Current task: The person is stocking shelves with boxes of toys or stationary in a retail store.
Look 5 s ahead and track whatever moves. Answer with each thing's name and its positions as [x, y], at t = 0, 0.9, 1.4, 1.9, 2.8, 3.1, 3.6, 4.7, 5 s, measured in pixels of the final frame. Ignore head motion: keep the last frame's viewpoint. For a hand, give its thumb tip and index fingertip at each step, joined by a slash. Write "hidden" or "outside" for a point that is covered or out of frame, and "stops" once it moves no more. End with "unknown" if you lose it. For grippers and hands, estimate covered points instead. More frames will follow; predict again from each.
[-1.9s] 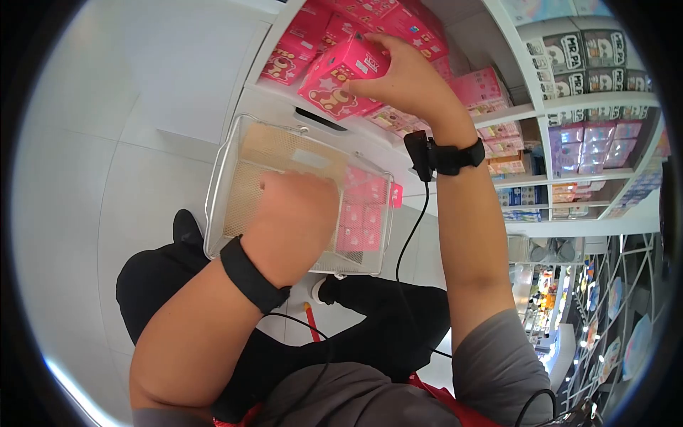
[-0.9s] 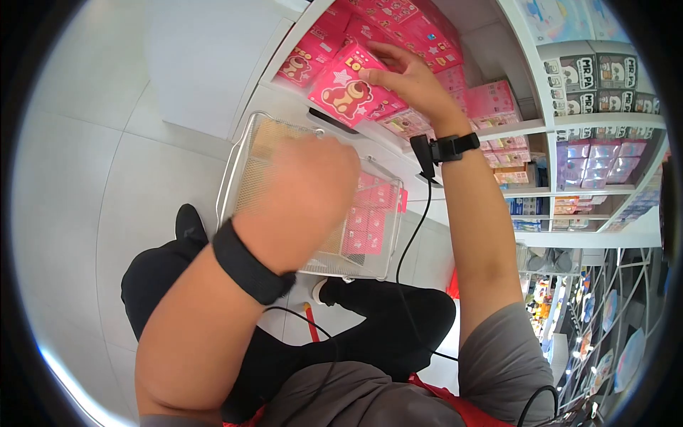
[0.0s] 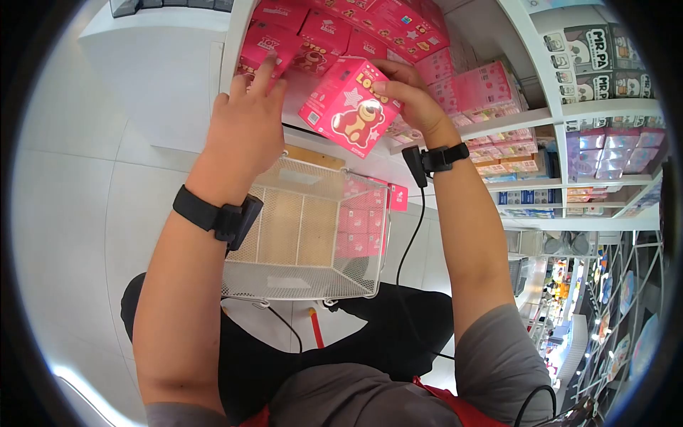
pink Lotso toy box: [350, 106] [325, 84] [313, 72] [308, 79] stops
pink Lotso toy box: [397, 197] [397, 197] [397, 197] [397, 197] [396, 197] [397, 200] [444, 242] outside outside
left hand: [263, 119]/[278, 82] [257, 98]/[271, 64] [266, 108]/[279, 64] [287, 136]/[299, 92] [353, 190]/[352, 182] [347, 197]/[346, 185] [358, 235]/[360, 208] [284, 168]/[290, 106] [292, 171]/[301, 111]
right hand: [372, 85]/[356, 68] [341, 88]/[328, 37] [309, 89]/[315, 41] [422, 154]/[423, 138] [393, 215]/[398, 189] [395, 216]/[405, 191] [454, 253]/[461, 211] outside outside

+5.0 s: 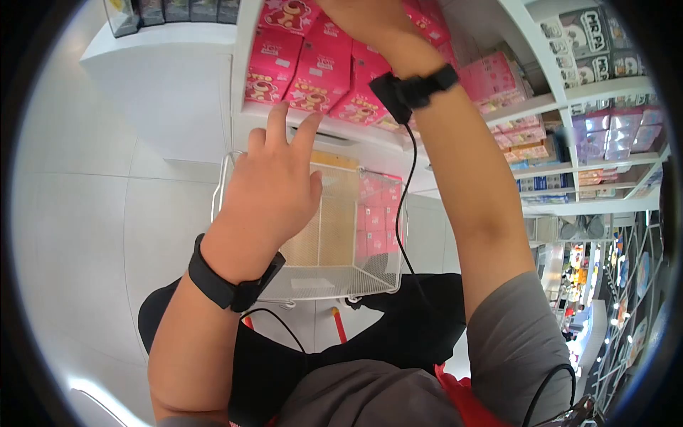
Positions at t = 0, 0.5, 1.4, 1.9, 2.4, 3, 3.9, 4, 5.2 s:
pink Lotso toy box: [393, 189] [393, 189] [458, 210] [394, 193] [380, 177] [383, 108] [380, 25] [374, 26] [341, 18]
pink Lotso toy box: [370, 188] [370, 188] [370, 188] [370, 188] [371, 190] [476, 224] [467, 221] [466, 221] [501, 225]
left hand: [310, 173]/[314, 115] [389, 161]/[370, 185] [404, 237]/[420, 187] [390, 232]/[383, 160] [390, 217]/[364, 142] [409, 161]/[380, 82] [381, 35]/outside [373, 34]/[419, 8] [420, 154]/[460, 112]
right hand: outside [430, 207]/[427, 212] [458, 228]/[470, 185] [444, 197]/[433, 189] [364, 194]/[368, 178] [471, 245]/[487, 213] [462, 234]/[468, 209] [462, 234]/[467, 208] [484, 240]/[490, 210]

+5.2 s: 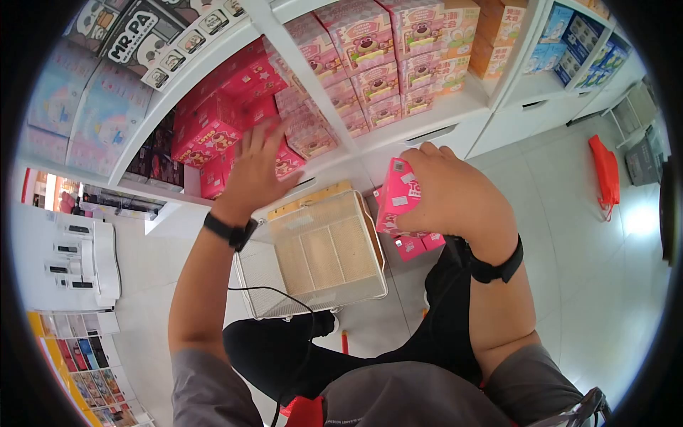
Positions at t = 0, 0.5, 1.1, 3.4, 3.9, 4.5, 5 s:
pink Lotso toy box: [400, 196] [289, 171] [248, 101] hidden [246, 108] stops
pink Lotso toy box: [432, 239] hidden hidden hidden [449, 252] [210, 141] [200, 152]
left hand: [297, 179]/[290, 121] [286, 208]/[279, 135] [238, 118]/[233, 73] unknown
right hand: [403, 222]/[413, 174] [351, 199]/[364, 148] [394, 195]/[401, 175] unknown

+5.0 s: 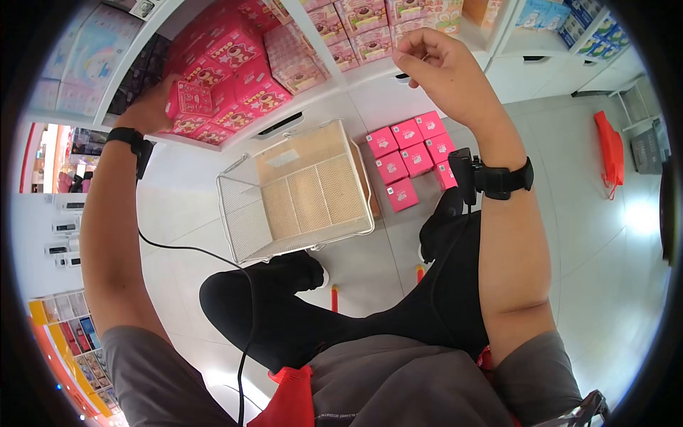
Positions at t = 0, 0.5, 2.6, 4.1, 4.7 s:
pink Lotso toy box: [401, 194] [401, 194] [417, 212] [197, 86] [208, 88]
pink Lotso toy box: [446, 175] [446, 175] [446, 175] [400, 202] [352, 226]
left hand: [166, 124]/[179, 75] [163, 125]/[178, 75] [414, 226]/[413, 195] [189, 119]/[172, 66] [196, 111]/[191, 64]
right hand: [395, 58]/[400, 58] [406, 71]/[411, 72] [452, 84]/[457, 74] [409, 188]/[402, 171] [361, 202]/[354, 193]

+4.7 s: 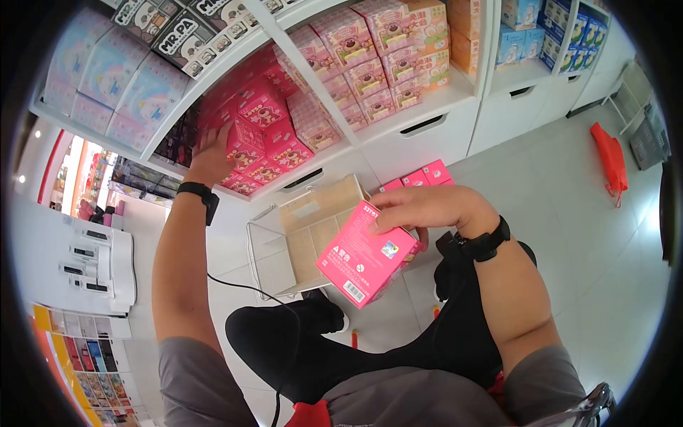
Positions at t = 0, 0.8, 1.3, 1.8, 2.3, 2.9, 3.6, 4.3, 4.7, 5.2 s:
pink Lotso toy box: [366, 254] [341, 176] [321, 145] [269, 115] [269, 112] [263, 130] stops
pink Lotso toy box: [445, 193] [445, 193] [445, 193] [445, 193] [445, 193] [445, 193] [441, 203] [304, 236] [289, 223] [303, 217]
left hand: [232, 163]/[228, 122] [340, 196]/[312, 134] [307, 178]/[294, 112] [263, 142]/[245, 99] [271, 124]/[248, 90] [328, 246]/[329, 234] [321, 240]/[322, 225] [323, 266]/[292, 198] [298, 246]/[274, 207] [306, 241]/[288, 203]
right hand: [369, 226]/[366, 227] [362, 213]/[365, 129] [362, 186]/[369, 122] [392, 175]/[399, 157] [409, 172]/[419, 160] [430, 188]/[433, 177] [443, 215]/[446, 186] [316, 263]/[288, 207] [415, 193]/[421, 181] [426, 212]/[418, 194]

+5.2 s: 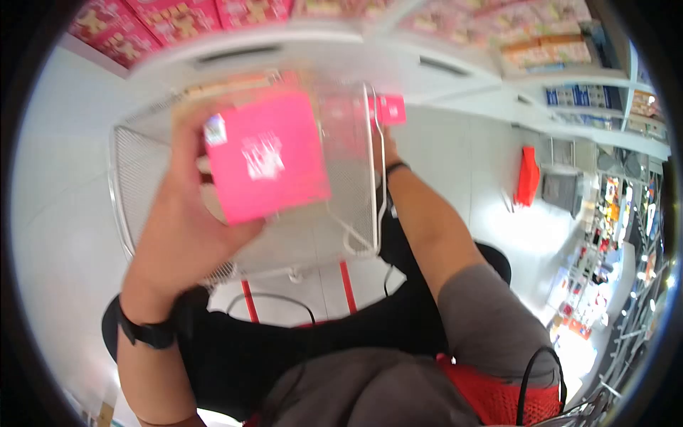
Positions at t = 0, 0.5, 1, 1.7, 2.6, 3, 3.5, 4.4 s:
pink Lotso toy box: [267, 156] [289, 180] [171, 234] [57, 258] hidden [50, 123] hidden hidden
pink Lotso toy box: [381, 149] [393, 156] [527, 228] hidden hidden hidden hidden hidden
left hand: [259, 210]/[229, 106] [282, 254]/[230, 117] [198, 284]/[117, 149] [100, 290]/[28, 183] unknown
right hand: [364, 150]/[364, 126] [388, 174]/[405, 135] [514, 291]/[607, 172] unknown

